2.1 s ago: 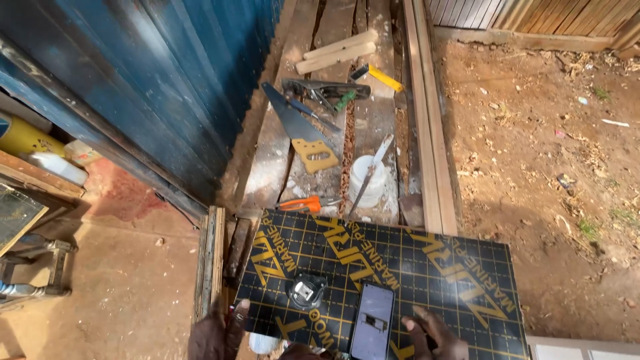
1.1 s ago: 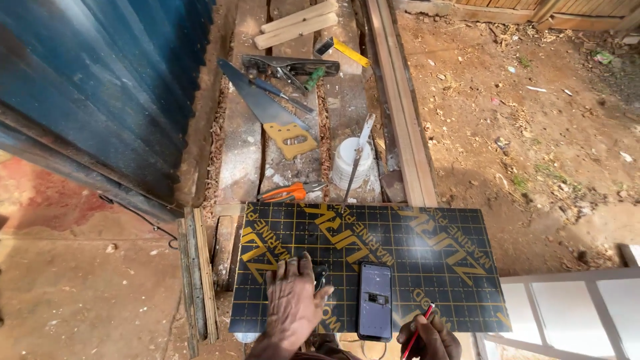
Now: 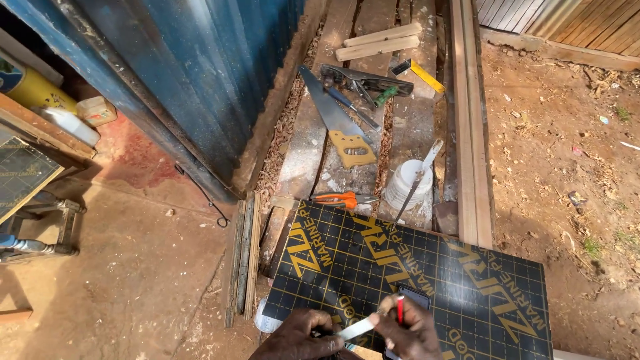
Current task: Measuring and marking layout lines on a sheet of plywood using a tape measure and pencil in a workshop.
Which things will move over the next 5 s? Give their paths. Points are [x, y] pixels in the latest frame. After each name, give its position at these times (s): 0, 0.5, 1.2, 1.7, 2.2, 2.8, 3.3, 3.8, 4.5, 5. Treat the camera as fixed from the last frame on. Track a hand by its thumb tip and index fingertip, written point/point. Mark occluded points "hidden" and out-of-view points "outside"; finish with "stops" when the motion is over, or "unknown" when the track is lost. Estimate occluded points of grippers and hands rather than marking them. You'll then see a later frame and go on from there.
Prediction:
black tape measure: [322, 342] [297, 356] [324, 342] outside outside outside outside outside outside outside
red pencil: [400, 310] [446, 298] [451, 340] [467, 334] [458, 327] [465, 315] [461, 303] stops
left hand: [341, 338]/[343, 337] [307, 320]/[315, 338] [325, 302]/[331, 320] [323, 330]/[327, 346] [313, 347]/[320, 355] outside outside outside outside outside
right hand: [373, 316]/[381, 322] [426, 296]/[417, 293] [429, 331]/[424, 330] [454, 326]/[470, 326] [448, 326]/[454, 342] [454, 315]/[458, 340] [452, 304]/[459, 329] [449, 303]/[457, 328] [444, 305]/[464, 334] [442, 307]/[463, 325]

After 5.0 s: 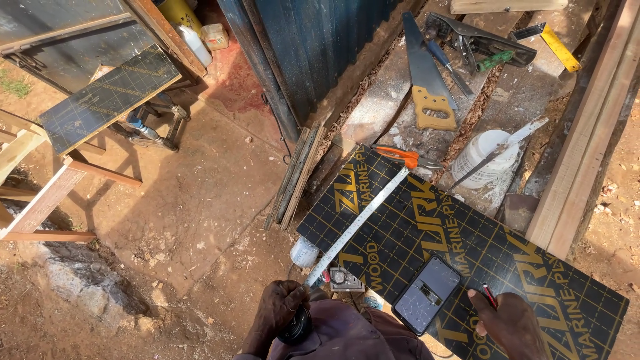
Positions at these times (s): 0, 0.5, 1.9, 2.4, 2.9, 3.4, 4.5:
right hand: [471, 290]/[488, 316] [469, 292]/[482, 315] [471, 292]/[478, 328] [469, 295]/[478, 321] [469, 295]/[479, 320] stops

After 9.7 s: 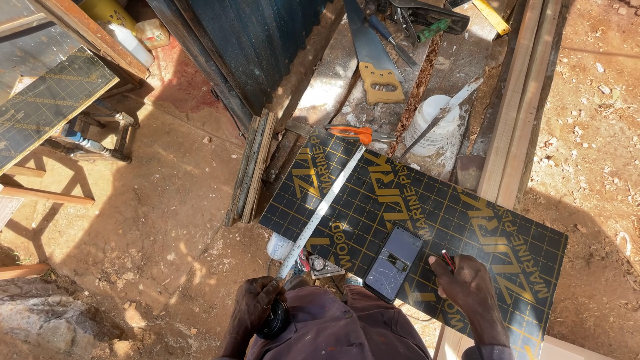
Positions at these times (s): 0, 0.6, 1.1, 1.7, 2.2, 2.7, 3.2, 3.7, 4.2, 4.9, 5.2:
black tape measure: [272, 319] [273, 319] [272, 319] [273, 319] [272, 318] [274, 320] [274, 316] [257, 312] stops
red pencil: [449, 261] [448, 260] [448, 260] [448, 261] [447, 260] [447, 259] [449, 258] [440, 253] [441, 251] stops
left hand: [279, 281]/[286, 296] [278, 282]/[286, 296] [277, 282]/[285, 295] [278, 281]/[286, 295] [279, 281]/[286, 296] [278, 284]/[287, 299] [280, 278]/[285, 294] [266, 274]/[271, 291] stops
right hand: [432, 260]/[447, 280] [432, 259]/[449, 282] [431, 259]/[447, 283] [431, 260]/[445, 283] [431, 260]/[444, 283] [431, 261]/[445, 281] [433, 257]/[447, 276] [425, 253]/[439, 269] [426, 250]/[431, 276] stops

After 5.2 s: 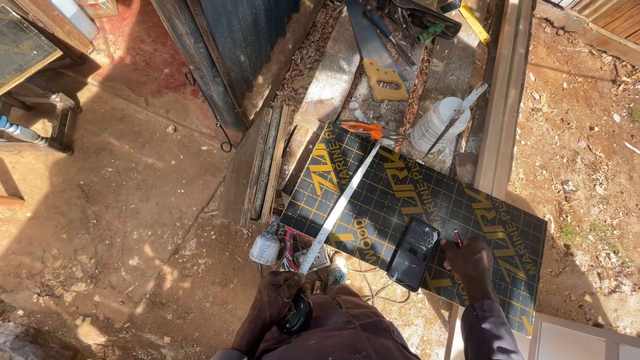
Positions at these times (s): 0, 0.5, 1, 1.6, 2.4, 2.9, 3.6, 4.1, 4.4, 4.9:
black tape measure: [294, 313] [298, 313] [316, 306] [316, 314] [320, 318] stops
red pencil: [459, 239] [455, 236] [471, 234] stops
left hand: [301, 278]/[303, 294] [308, 277]/[309, 294] [321, 270]/[320, 289] [319, 277]/[322, 294] [322, 282]/[325, 298] stops
right hand: [443, 239]/[448, 261] [444, 238]/[455, 253] [462, 235]/[468, 252] [458, 233]/[465, 254] [460, 232]/[467, 255] [457, 233]/[463, 254] stops

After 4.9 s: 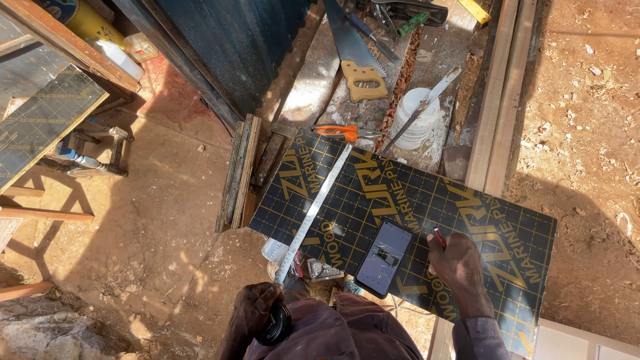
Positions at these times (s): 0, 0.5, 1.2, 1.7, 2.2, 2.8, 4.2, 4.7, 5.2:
black tape measure: [273, 324] [274, 324] [274, 324] [275, 325] [275, 325] [280, 316] [325, 261] stops
red pencil: [440, 238] [439, 239] [440, 241] [439, 240] [439, 239] [439, 240] [400, 303] [425, 292] [434, 283]
left hand: [277, 287]/[282, 305] [277, 287]/[284, 304] [276, 288]/[284, 305] [277, 289]/[284, 305] [277, 289]/[285, 305] [279, 281]/[285, 298] [332, 231]/[327, 244] [329, 232]/[331, 244] [328, 231]/[333, 244]
right hand: [429, 238]/[435, 260] [429, 238]/[434, 260] [428, 238]/[431, 263] [428, 238]/[432, 261] [428, 239]/[430, 262] [429, 237]/[433, 263] [386, 300]/[383, 277] [406, 287]/[405, 269] [415, 278]/[414, 258]

